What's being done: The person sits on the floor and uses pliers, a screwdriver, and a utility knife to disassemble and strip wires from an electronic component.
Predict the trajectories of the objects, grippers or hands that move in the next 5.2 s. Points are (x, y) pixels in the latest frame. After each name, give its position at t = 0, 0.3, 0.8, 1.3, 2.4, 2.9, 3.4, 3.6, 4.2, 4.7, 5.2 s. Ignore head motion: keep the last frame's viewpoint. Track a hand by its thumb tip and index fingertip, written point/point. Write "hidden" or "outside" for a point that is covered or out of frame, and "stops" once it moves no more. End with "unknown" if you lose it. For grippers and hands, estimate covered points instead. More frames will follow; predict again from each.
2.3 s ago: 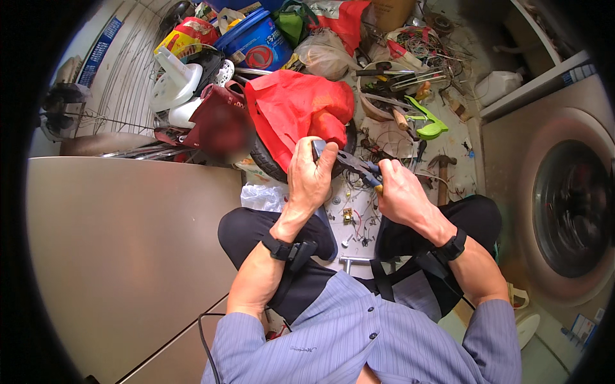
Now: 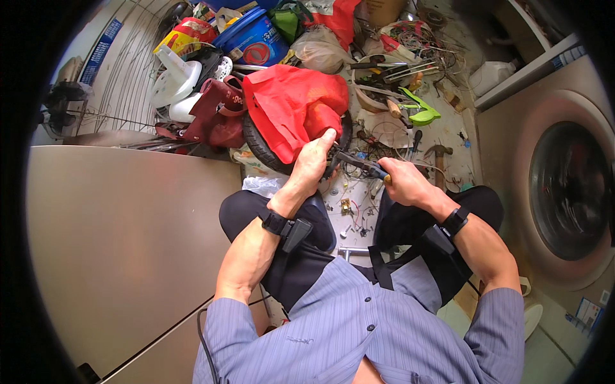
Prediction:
black power adapter with exposed circuit board: (332, 160) (330, 158) (330, 142) (337, 161) (328, 146) (331, 148) (328, 151) (326, 156) (322, 150) (331, 159) (341, 158)
blue and yellow handled pliers: (370, 168) (367, 167) (367, 172) (371, 179) (367, 170) (372, 175) (371, 174) (368, 175) (360, 174) (361, 180) (345, 202)
left hand: (328, 129)/(338, 150) (322, 128)/(334, 149) (342, 135)/(329, 139) (337, 134)/(339, 152) (336, 155)/(338, 146) (334, 164)/(339, 139) (320, 139)/(339, 135) (318, 134)/(338, 137) (312, 131)/(327, 128) (330, 142)/(339, 140) (337, 133)/(348, 138)
right hand: (388, 180)/(382, 168) (383, 185)/(381, 176) (377, 189)/(379, 181) (385, 190)/(381, 177) (375, 197)/(379, 192) (375, 202)/(380, 202) (378, 201)/(380, 196) (377, 199)/(378, 191) (371, 196)/(371, 183) (377, 200)/(375, 182) (366, 215)/(355, 200)

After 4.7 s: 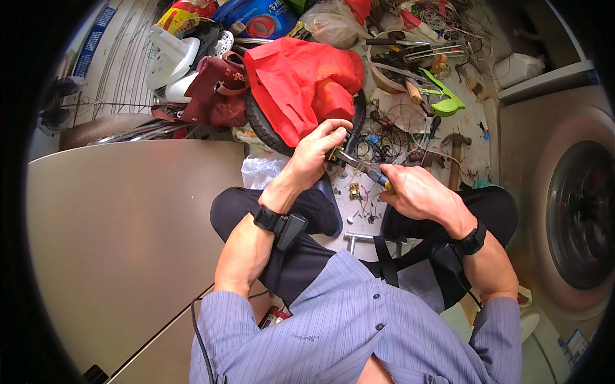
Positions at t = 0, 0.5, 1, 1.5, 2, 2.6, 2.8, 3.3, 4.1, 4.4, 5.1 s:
black power adapter with exposed circuit board: (340, 147) (351, 148) (329, 133) (332, 136) (337, 138) (336, 139) (336, 139) (327, 130) (320, 126) (325, 120) (334, 121)
blue and yellow handled pliers: (373, 172) (353, 199) (355, 198) (362, 201) (363, 204) (371, 204) (372, 204) (365, 189) (371, 191) (377, 183) (400, 175)
left hand: (340, 128)/(351, 126) (348, 120)/(361, 125) (315, 110)/(339, 107) (320, 124)/(339, 112) (330, 136)/(346, 121) (325, 135)/(341, 118) (326, 137)/(340, 120) (309, 111)/(331, 106) (304, 107)/(332, 102) (306, 102)/(334, 93) (331, 107)/(347, 91)
right hand: (388, 196)/(388, 175) (375, 212)/(364, 193) (365, 215)/(365, 215) (370, 211)/(366, 215) (371, 207)/(359, 215) (374, 204)/(354, 221) (372, 207)/(357, 222) (361, 207)/(357, 208) (371, 211)/(369, 209) (379, 201)/(380, 200) (408, 181)/(410, 177)

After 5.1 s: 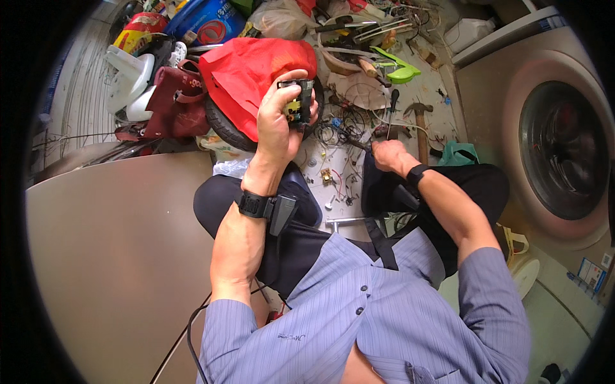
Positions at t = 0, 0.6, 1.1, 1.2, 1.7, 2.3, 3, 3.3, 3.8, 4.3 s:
black power adapter with exposed circuit board: (297, 102) (315, 104) (321, 104) (301, 104) (328, 104) (326, 99) (284, 83) (275, 87) (281, 88) (283, 90)
blue and yellow handled pliers: (370, 149) (362, 161) stops
red handled scissors: hidden hidden hidden hidden (407, 181) (434, 157) (348, 112) (338, 127) (338, 122) (339, 128)
left hand: (292, 88)/(305, 72) (312, 90)/(322, 76) (310, 83)/(333, 78) (298, 82)/(320, 78) (324, 85)/(341, 86) (308, 78)/(331, 82) (259, 69)/(283, 66) (248, 73)/(273, 71) (251, 76)/(270, 70) (263, 68)/(282, 66)
right hand: (379, 156)/(380, 152) (397, 136)/(402, 135) (429, 164)/(430, 164) (416, 191)/(419, 190) (405, 191)/(411, 186) (423, 159)/(425, 155) (340, 133)/(345, 140) (341, 140)/(344, 133) (350, 131)/(355, 126) (348, 132)/(349, 127)

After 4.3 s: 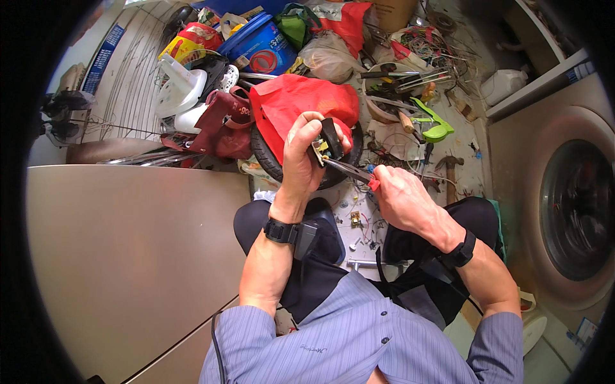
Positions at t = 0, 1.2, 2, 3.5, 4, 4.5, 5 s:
black power adapter with exposed circuit board: (326, 143) (319, 133) (323, 136) (296, 141) (301, 141) (309, 143) (329, 144)
red handled scissors: (371, 181) (363, 177) (365, 186) (376, 228) (371, 212) (364, 187) (362, 196)
left hand: (311, 121)/(327, 121) (297, 110)/(313, 115) (294, 105)/(324, 121) (265, 103)/(287, 132) (265, 110)/(296, 131) (274, 117)/(301, 120) (308, 127)/(325, 126)
right hand: (379, 186)/(381, 182) (363, 189)/(367, 184) (359, 196)/(366, 195) (379, 236)/(380, 242) (370, 224)/(374, 226) (364, 207)/(364, 201) (366, 213)/(365, 205)

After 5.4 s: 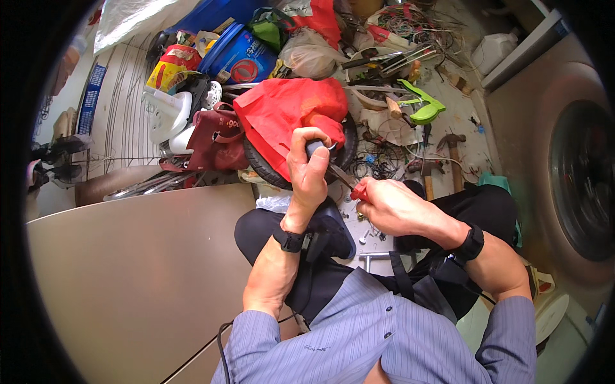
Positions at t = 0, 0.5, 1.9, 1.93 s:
black power adapter with exposed circuit board: (316, 151) (317, 150) (320, 138) (321, 138)
red handled scissors: (357, 189) (357, 193) (357, 176) (358, 176)
left hand: (326, 148)/(323, 137) (334, 140)/(328, 142) (328, 121)/(329, 126) (329, 122)/(328, 127)
right hand: (362, 205)/(365, 195) (353, 210)/(356, 202) (363, 188)/(361, 180) (362, 191)/(360, 183)

